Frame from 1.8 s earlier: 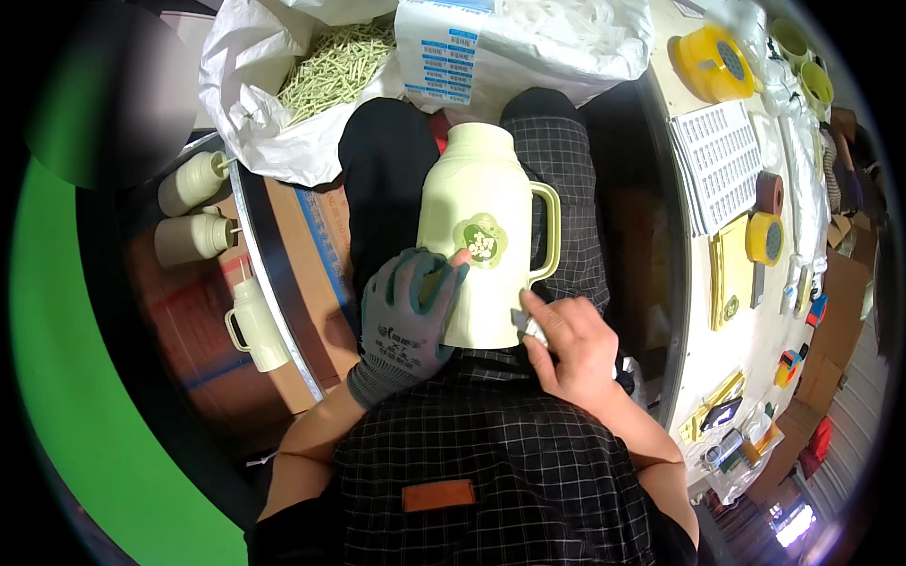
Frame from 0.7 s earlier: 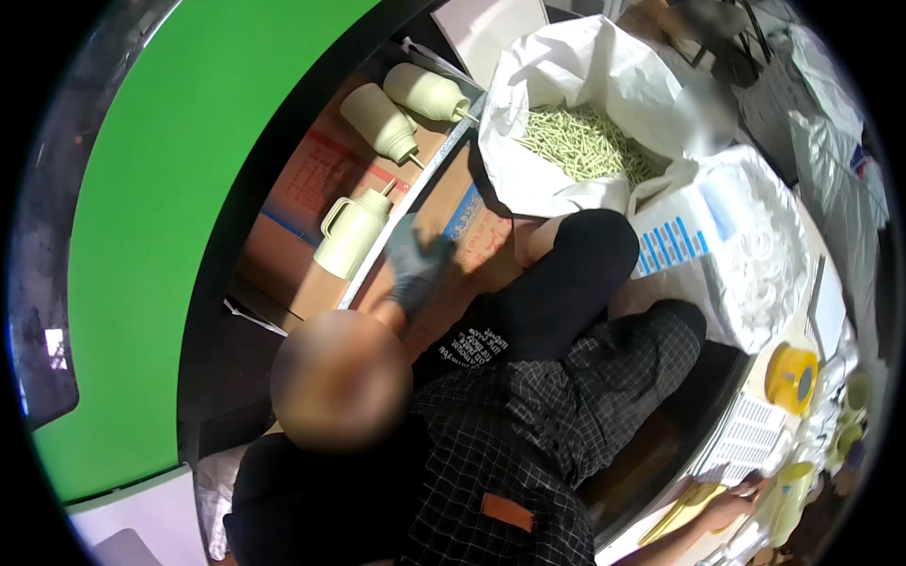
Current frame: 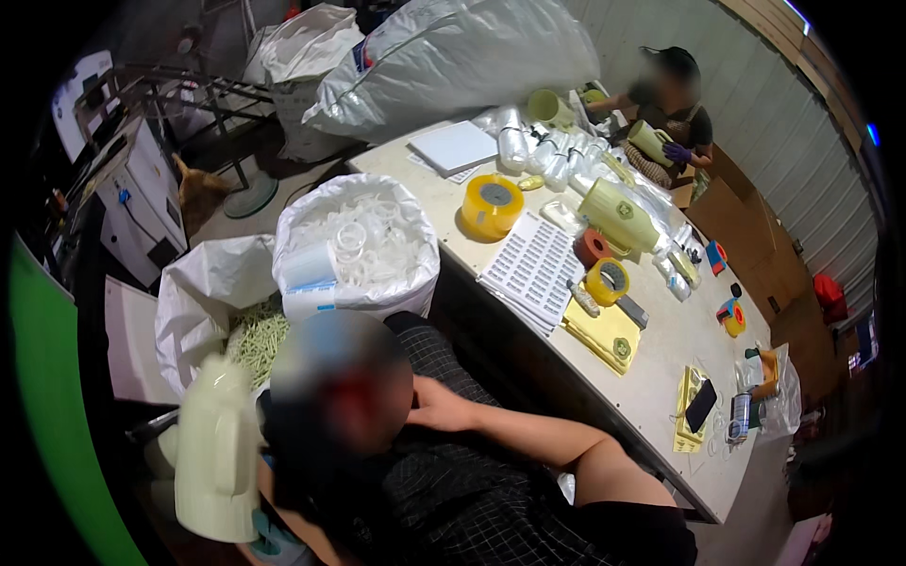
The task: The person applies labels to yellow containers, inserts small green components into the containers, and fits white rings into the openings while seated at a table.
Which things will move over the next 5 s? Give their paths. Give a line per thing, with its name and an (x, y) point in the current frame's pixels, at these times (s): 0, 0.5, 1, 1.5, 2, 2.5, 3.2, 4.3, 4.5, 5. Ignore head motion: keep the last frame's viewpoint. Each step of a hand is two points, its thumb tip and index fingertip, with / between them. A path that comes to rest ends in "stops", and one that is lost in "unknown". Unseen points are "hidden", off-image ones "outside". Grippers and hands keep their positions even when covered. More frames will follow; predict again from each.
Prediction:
pale yellow jug with handle: (218, 450) (368, 443) (379, 439) (253, 392) (367, 442) (385, 442) (358, 422) (386, 439) (410, 457) (405, 454)
left hand: (254, 463)/(253, 457) (313, 429)/(296, 401) (410, 471)/(392, 442) (302, 412)/(219, 397) (398, 459)/(345, 415) (385, 436)/(342, 409) (368, 449)/(344, 419) (367, 435)/(353, 417) (328, 383)/(284, 354) (301, 331)/(288, 314)
right hand: (398, 422)/(384, 380) (374, 481)/(372, 406) (381, 469)/(371, 416) (284, 426)/(249, 372) (354, 249)/(355, 243) (352, 420)/(353, 400) (388, 467)/(377, 441) (402, 483)/(410, 456) (456, 503)/(455, 480) (323, 317)/(326, 314)

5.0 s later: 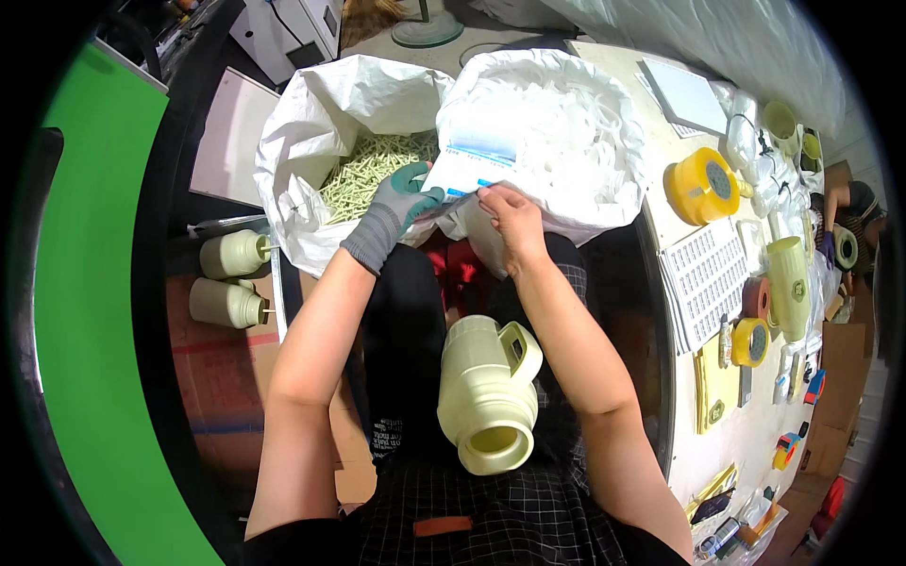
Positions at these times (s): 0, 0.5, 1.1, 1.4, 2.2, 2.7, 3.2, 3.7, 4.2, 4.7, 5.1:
pale yellow jug with handle: (487, 392) (487, 392) (487, 392) (487, 392) (497, 359) (497, 362) (481, 354) (475, 327) stops
small knife with wrapped handle: (725, 342) (725, 342) (725, 342) (725, 342) (725, 342) (725, 342) (725, 342) (731, 304) (724, 242) (726, 239) (731, 234)
roll of blue barcode labels: (469, 170) (469, 187) (476, 197) (470, 184) stops
blue and white barcode sticker: hidden hidden hidden (457, 328) (440, 342) (462, 316) hidden hidden hidden hidden hidden
left hand: (442, 194)/(432, 167) (433, 198)/(425, 169) (473, 206)/(472, 192) (457, 336)/(453, 329) (426, 348)/(426, 338) (419, 365)/(391, 329) (485, 397)/(486, 350) (645, 360)/(669, 313) (661, 350)/(684, 306) stops
right hand: (478, 194)/(480, 189) (478, 196)/(473, 192) (488, 207)/(480, 198) (578, 360)/(557, 358) (519, 436)/(549, 391) (545, 446)/(580, 368) (523, 302)/(536, 271) (721, 321)/(730, 301) (719, 244)/(724, 240) (722, 240)/(727, 237) (728, 240)/(733, 230)

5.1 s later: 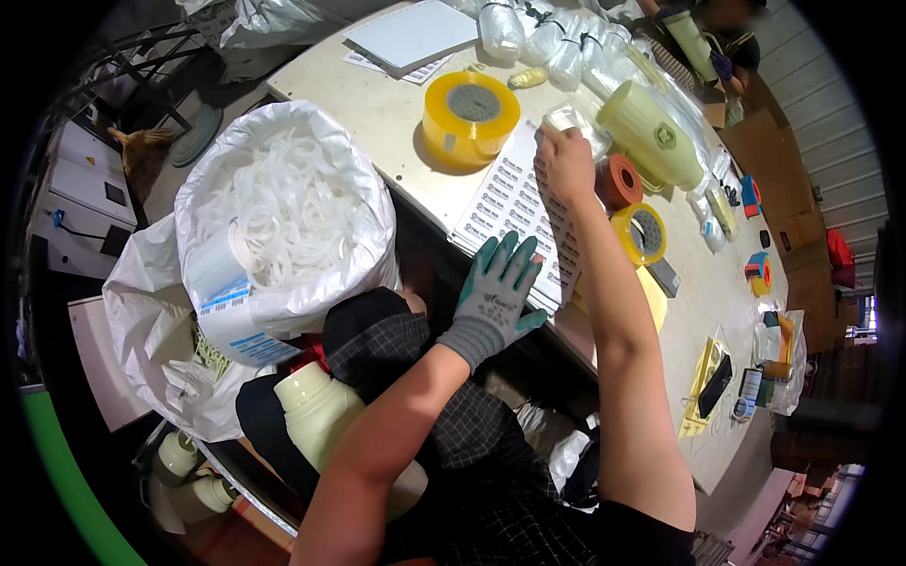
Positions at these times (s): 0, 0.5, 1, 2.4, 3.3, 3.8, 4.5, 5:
pale yellow jug with handle: (334, 427) (334, 427) (355, 435) (338, 477) (353, 433) (353, 433) (334, 445) (338, 448)
small knife with wrapped handle: (545, 136) (397, 339) (365, 444) (376, 510) (655, 320) (673, 370) (416, 422) (338, 434)
small brand logo sticker: (542, 127) (456, 256) (342, 438) hidden hidden hidden hidden hidden
green flower-shaped sticker: (641, 329) (641, 329) (641, 329) (641, 329) (624, 322) (631, 366) (407, 438) (354, 443)
left hand: (541, 313)/(537, 252) (524, 457)/(513, 426) (382, 480)/(364, 473) (258, 414)/(263, 397) (615, 327)/(620, 298) (609, 346)/(625, 294) (379, 494)/(350, 466) (393, 485)/(359, 476)
right hand: (547, 143)/(546, 128) (443, 344)/(409, 326) (386, 440)/(344, 442) (379, 501)/(358, 486) (648, 313)/(657, 316) (655, 363)/(680, 360) (404, 426)/(429, 401) (339, 441)/(359, 412)

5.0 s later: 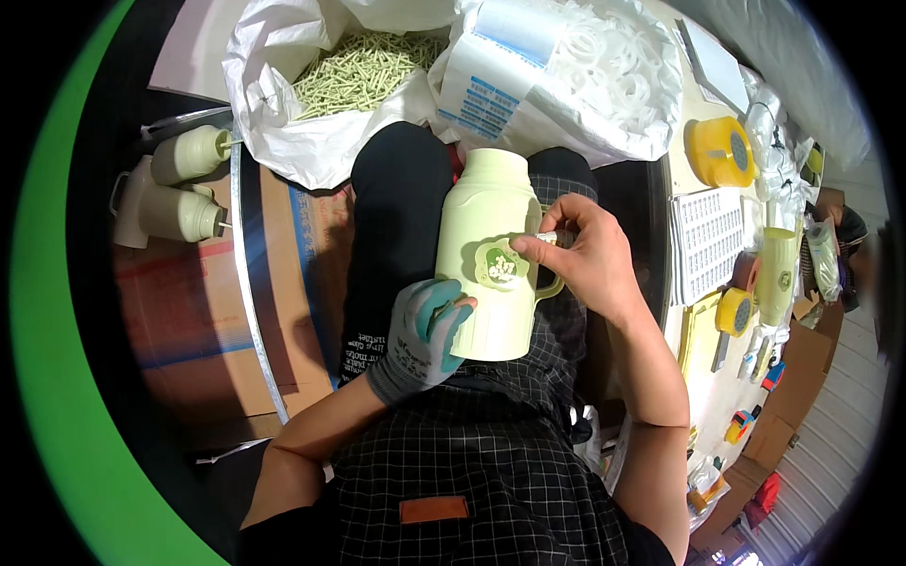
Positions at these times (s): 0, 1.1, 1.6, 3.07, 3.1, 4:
pale yellow jug with handle: (490, 255) (520, 223) (780, 330) (729, 437) stops
small knife with wrapped handle: (542, 241) (676, 410) (781, 379) (734, 336) (731, 333) hidden
green flower-shaped sticker: (501, 263) (557, 251) hidden hidden hidden hidden
small yellow tape roll: (735, 311) (735, 311) (735, 311) (748, 323) (744, 321) (724, 372)
left hand: (472, 332)/(476, 297) (503, 335)/(530, 335) (557, 340)/(601, 333) (652, 347)/(680, 333) (651, 348)/(680, 334) (602, 320)/(630, 290)
right hand: (515, 248)/(554, 241) (548, 342)/(580, 309) (767, 358)/(775, 371) (716, 325)/(739, 320) (711, 323)/(734, 317) (692, 328)/(710, 331)

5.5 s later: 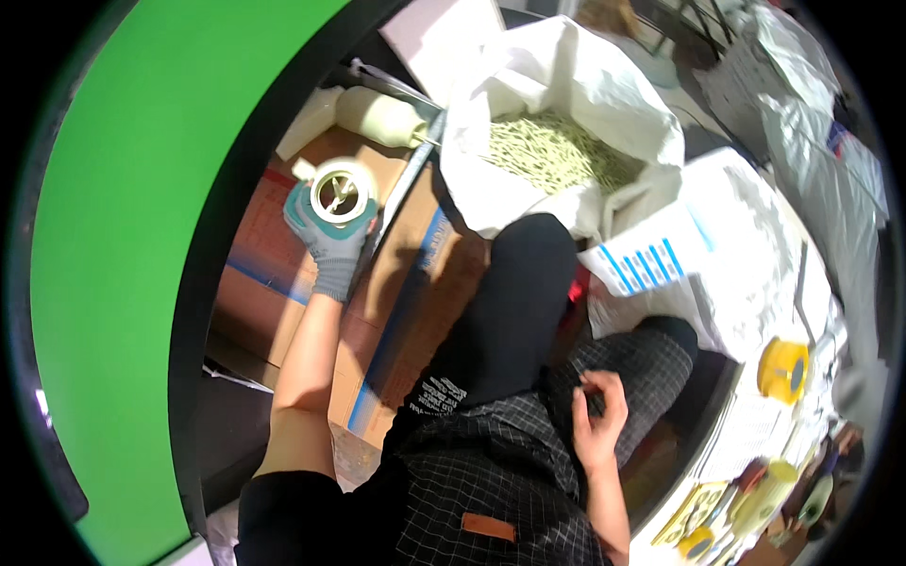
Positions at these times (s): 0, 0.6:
pale yellow jug with handle: (337, 195) (577, 362)
left hand: (374, 208)/(318, 183) (565, 395)/(594, 354)
right hand: (574, 393)/(586, 375) (541, 385)/(611, 333)

